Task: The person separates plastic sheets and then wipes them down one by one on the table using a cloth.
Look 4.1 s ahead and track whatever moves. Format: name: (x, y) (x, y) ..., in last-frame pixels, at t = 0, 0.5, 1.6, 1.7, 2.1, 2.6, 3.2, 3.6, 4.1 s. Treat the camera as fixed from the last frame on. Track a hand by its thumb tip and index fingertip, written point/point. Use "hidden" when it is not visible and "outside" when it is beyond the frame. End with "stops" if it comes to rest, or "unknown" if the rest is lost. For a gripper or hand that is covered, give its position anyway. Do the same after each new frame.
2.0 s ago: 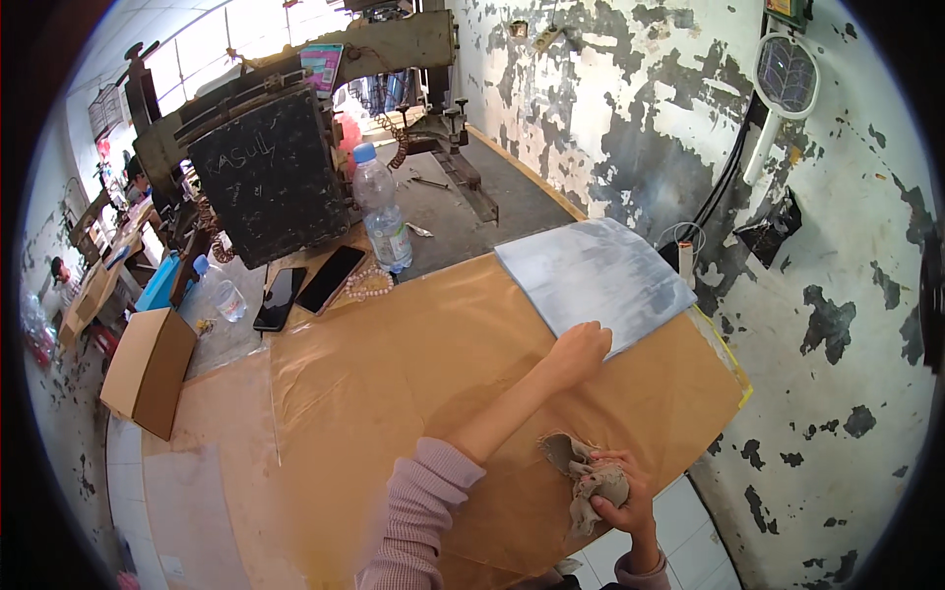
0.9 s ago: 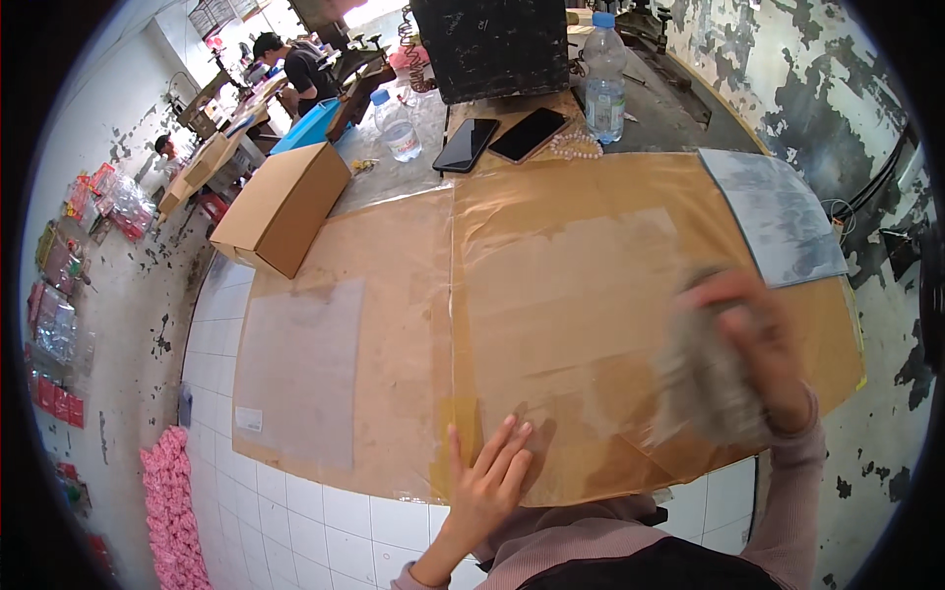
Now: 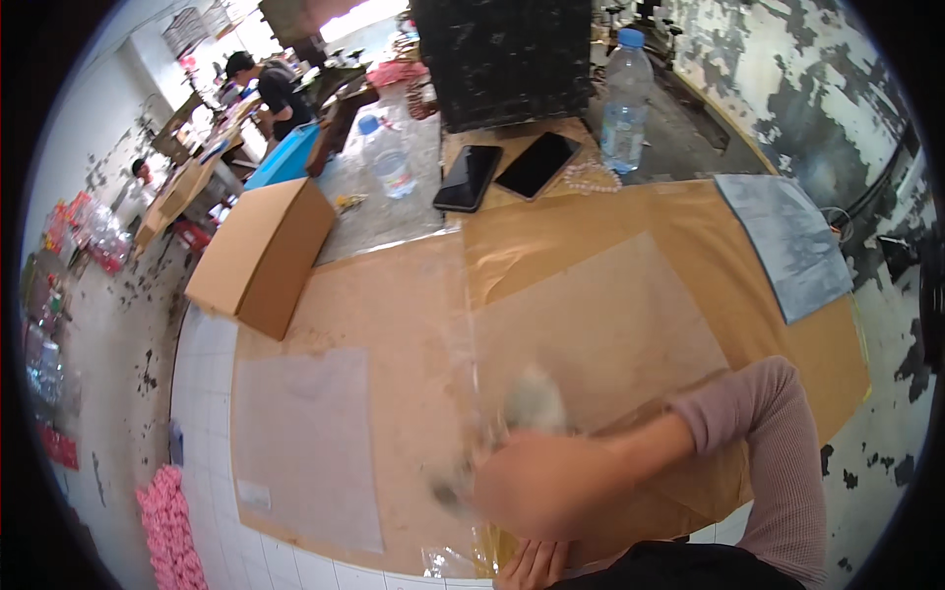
grey cloth rag: (509, 435) (675, 253) (837, 396) (839, 408) (811, 424) (528, 483) (539, 483) (747, 397) (574, 463)
clear plastic sheet: (598, 361) (615, 394) (662, 428) (646, 420) (635, 383) (617, 375) (628, 376) (615, 382) (622, 371)
left hand: (574, 553)/(563, 524) (570, 550)/(561, 525) (449, 422)/(472, 407) (469, 289)/(481, 272) (535, 359)/(523, 302) (515, 528)/(512, 488) (549, 398)/(540, 341) (552, 399)/(540, 340) (580, 547)/(573, 516)
right hand: (517, 472)/(482, 469) (647, 280)/(637, 253) (853, 415)/(849, 381) (857, 434)/(855, 395) (828, 454)/(827, 413) (527, 526)/(507, 490) (536, 533)/(521, 494) (746, 429)/(747, 398) (578, 518)/(561, 487)

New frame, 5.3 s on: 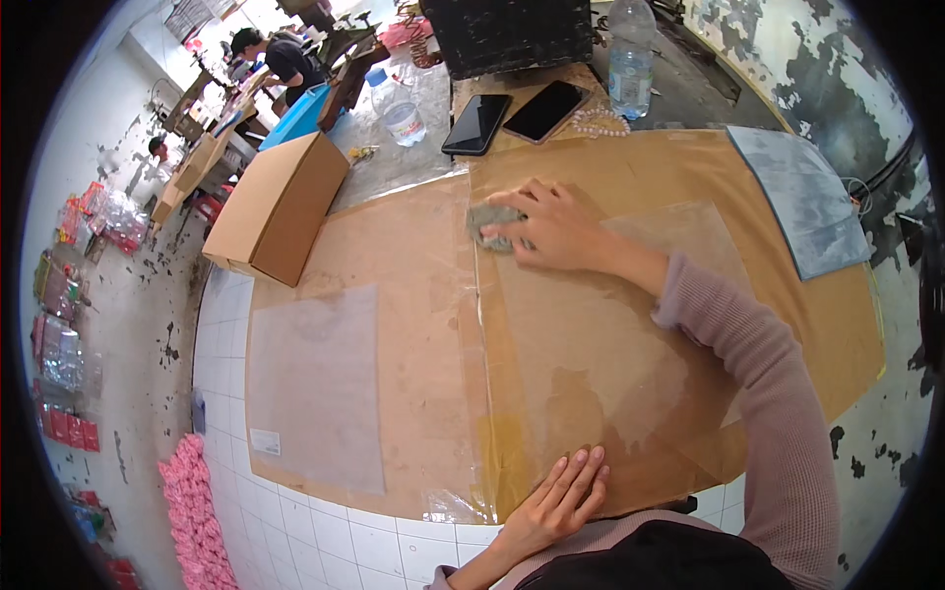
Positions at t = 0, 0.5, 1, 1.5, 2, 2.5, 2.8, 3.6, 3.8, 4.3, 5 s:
grey cloth rag: (502, 226) (627, 251) (545, 361) (577, 394) (643, 413) (776, 281) (778, 273) (777, 291) (797, 344) stops
clear plastic sheet: (620, 332) (607, 335) (609, 331) (610, 337) (619, 331) (586, 404) (398, 406) (322, 380) (310, 392) stops
clear plastic sheet: hidden hidden hidden hidden hidden hidden hidden hidden hidden (794, 204) (830, 205)
left hand: (588, 487)/(595, 471) (578, 495)/(587, 474) (573, 500)/(588, 477) (566, 489)/(574, 477) (573, 503)/(586, 476) (487, 513)/(517, 488) (275, 451)/(279, 431) (274, 452)/(260, 421) (261, 421)/(262, 374) (790, 268)/(789, 263) (798, 115)/(793, 117)
right hand: (517, 251)/(489, 240) (654, 288)/(632, 272) (577, 373)/(555, 360) (627, 399)/(603, 380) (685, 417)/(668, 401) (777, 319)/(774, 289) (779, 306)/(777, 278) (784, 323)/(783, 293) (791, 367)/(796, 340) (786, 378)/(795, 354) (783, 376)/(793, 357)

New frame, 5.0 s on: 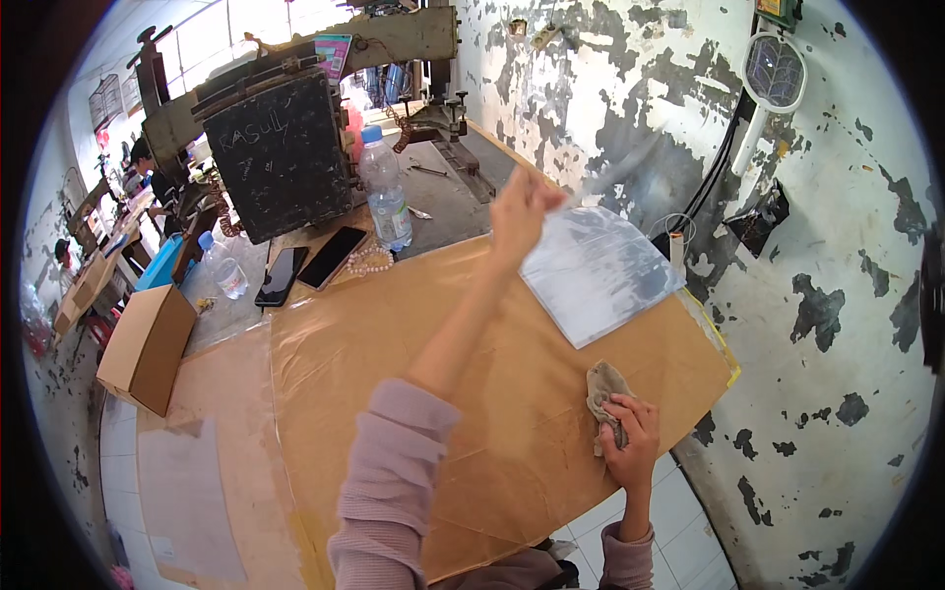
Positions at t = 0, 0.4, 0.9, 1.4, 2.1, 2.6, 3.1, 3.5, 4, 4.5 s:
grey cloth rag: (608, 401) (644, 403) (430, 496) (601, 422) (299, 405) (429, 330) (505, 322) (333, 508) (421, 546) (559, 490)
clear plastic sheet: (605, 258) (455, 376) (422, 442) (425, 432) (399, 438) (401, 439) (419, 435) (406, 439) (413, 434) (378, 403)
left hand: (552, 190)/(547, 193) (407, 477)/(429, 451) (409, 570)/(397, 549) (397, 562)/(403, 547) (400, 567)/(410, 553) (400, 579)/(401, 559) (416, 584)/(404, 558) (336, 401)/(327, 361) (322, 361)/(321, 344) (360, 487)/(377, 487)
right hand: (608, 429)/(611, 408) (649, 415)/(654, 398) (456, 532)/(441, 518) (596, 447)/(585, 424) (295, 430)/(296, 408) (426, 350)/(430, 342) (496, 323)/(490, 320) (348, 537)/(319, 514) (450, 566)/(427, 548) (589, 492)/(568, 465)

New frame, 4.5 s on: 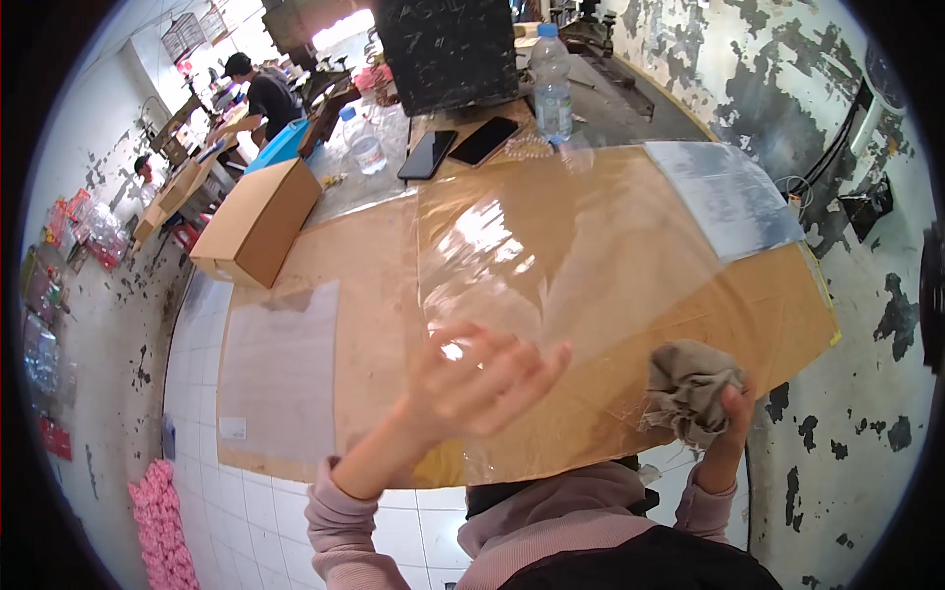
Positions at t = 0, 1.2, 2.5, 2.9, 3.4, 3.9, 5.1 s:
grey cloth rag: (691, 391) (505, 417) (431, 304) (468, 372) (585, 211) (590, 298) (630, 245)
clear plastic sheet: (569, 258) (556, 327) (545, 341) (558, 338) (554, 347) (512, 326) (306, 382)
left hand: (525, 354)/(552, 350) (491, 351)/(484, 300) (532, 471)/(552, 441) (534, 490)/(534, 440) (533, 483)/(544, 430) (463, 424)/(440, 420) (233, 418)/(221, 394)
right hand: (722, 394)/(700, 368) (474, 469)/(453, 431) (411, 309)/(404, 298) (456, 412)/(441, 379) (576, 228)/(573, 215) (593, 329)/(572, 307) (636, 265)/(631, 241)

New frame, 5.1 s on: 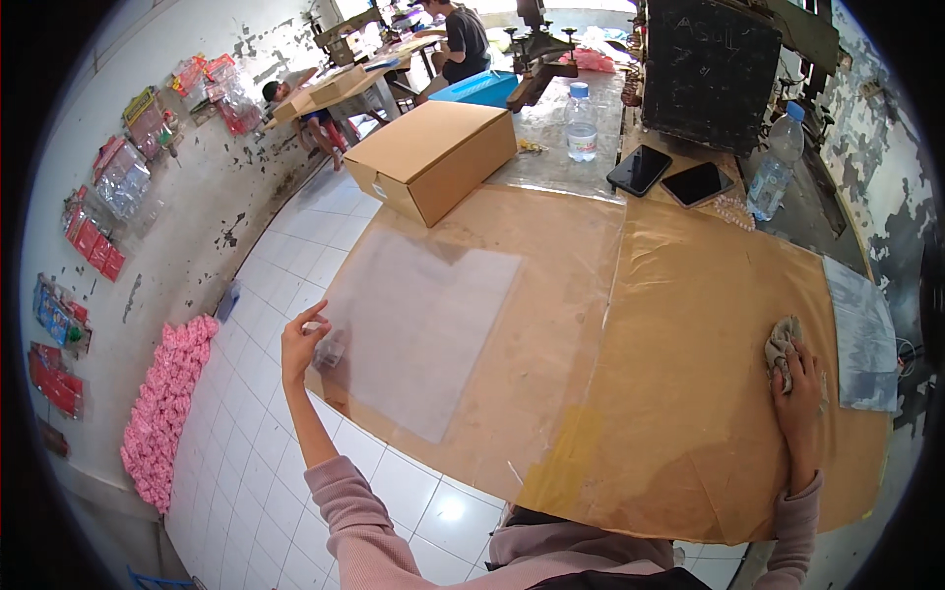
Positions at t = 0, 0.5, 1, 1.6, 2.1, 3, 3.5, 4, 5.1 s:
grey cloth rag: (786, 351) (782, 357) (749, 479) (752, 467) (753, 470) (655, 471) (680, 426) (616, 280) (849, 341)
clear plastic sheet: hidden hidden (852, 338) (857, 345) (889, 311) (685, 386) (672, 393) (662, 389) (681, 374)
left hand: (327, 330)/(325, 302) (492, 240)/(494, 187) (826, 418)/(838, 400) (846, 351)/(851, 346) (891, 262)/(907, 285) (556, 512)/(577, 502) (561, 507)/(583, 504) (555, 502)/(578, 496) (631, 218)/(634, 205)
right hand: (781, 373)/(788, 349) (770, 379)/(780, 359) (717, 498)/(736, 473) (718, 488)/(737, 471) (727, 488)/(746, 470) (648, 489)/(654, 467) (700, 451)/(694, 426) (618, 310)/(610, 286) (864, 340)/(863, 322)

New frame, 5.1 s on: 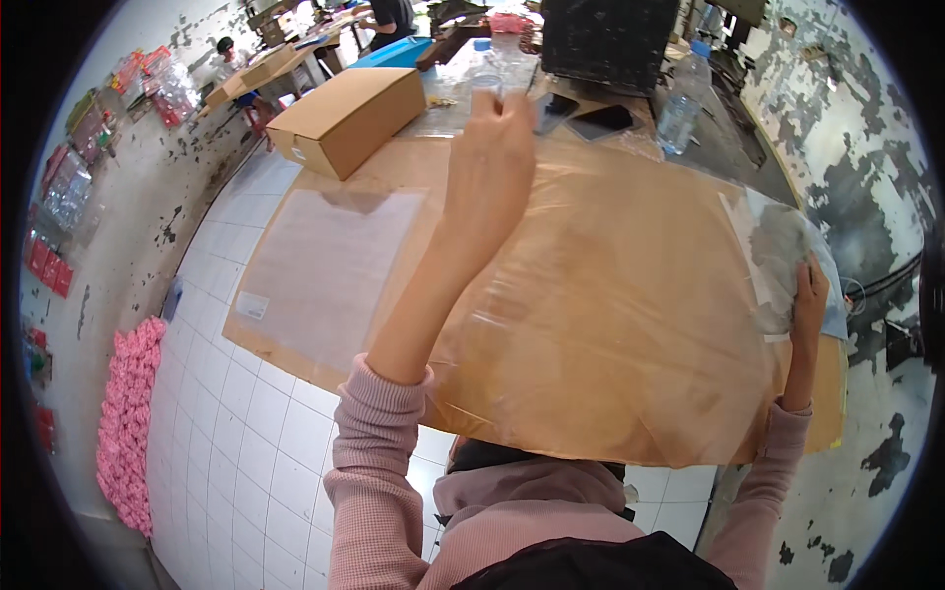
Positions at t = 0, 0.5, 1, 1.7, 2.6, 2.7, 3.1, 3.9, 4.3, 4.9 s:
grey cloth rag: (783, 265) (581, 398) (711, 370) (536, 219) (699, 245) (703, 248) (702, 245) (674, 294) (612, 366) (656, 361)
clear plastic sheet: (598, 295) (632, 327) (612, 321) (613, 327) (600, 351) (575, 355) (353, 294) (332, 262) stops
clear plastic sheet: (768, 265) (768, 265) (768, 265) (768, 265) (768, 265) (768, 265) (768, 265) (768, 265) (768, 265) (790, 259)
left hand: (515, 134)/(517, 123) (538, 462)/(537, 428) (540, 446)/(551, 439) (553, 447)/(569, 429) (494, 458)/(507, 451) (435, 431)/(454, 415) (251, 329)/(259, 307) (234, 320)/(256, 271) (707, 337)/(738, 315) (774, 292)/(774, 292)
right hand: (799, 263)/(797, 248) (580, 439)/(592, 387) (725, 383)/(721, 357) (539, 228)/(525, 214) (710, 259)/(701, 234) (716, 260)/(706, 235) (718, 255)/(708, 231) (683, 312)/(673, 287) (622, 379)/(614, 360) (624, 381)/(615, 357)

